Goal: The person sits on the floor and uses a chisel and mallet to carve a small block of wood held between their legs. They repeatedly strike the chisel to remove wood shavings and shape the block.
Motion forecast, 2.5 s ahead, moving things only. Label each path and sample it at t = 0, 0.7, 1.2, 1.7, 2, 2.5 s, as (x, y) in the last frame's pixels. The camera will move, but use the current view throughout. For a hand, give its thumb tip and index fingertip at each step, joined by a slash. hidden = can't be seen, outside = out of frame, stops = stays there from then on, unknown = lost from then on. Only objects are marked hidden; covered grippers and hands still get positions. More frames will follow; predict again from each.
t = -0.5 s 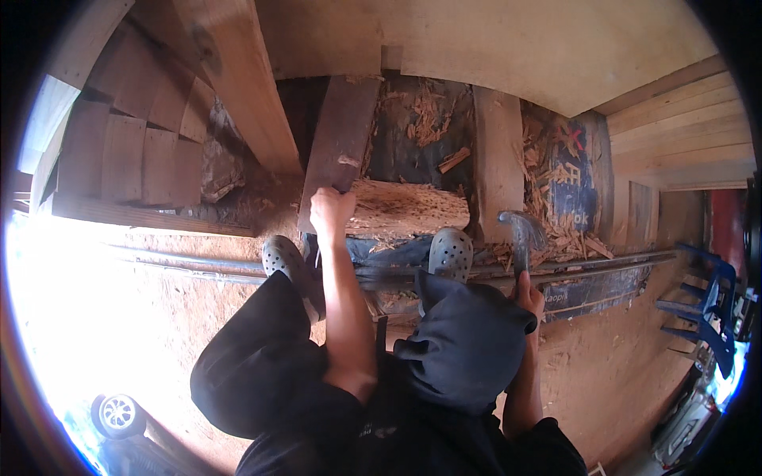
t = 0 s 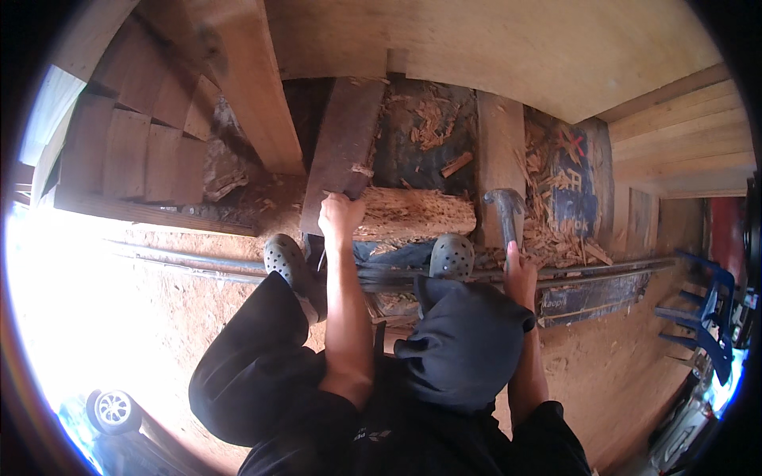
claw hammer: (508, 220) (521, 208) stops
chisel with dark wooden handle: (355, 184) (347, 182) (349, 182) (348, 183) (367, 200) (376, 180)
rotten wood block: (414, 214) (414, 214) (412, 216) (428, 206) (437, 211) (433, 210)
left hand: (355, 205)/(346, 205) (353, 203)/(340, 204) (352, 204)/(341, 204) (357, 201)/(347, 204) (377, 215)/(363, 223) (389, 195)/(369, 195)
right hand: (512, 244)/(507, 270) (514, 225)/(520, 236) (468, 210)/(475, 224) (493, 199)/(497, 211) (495, 201)/(498, 205) (489, 205)/(494, 205)

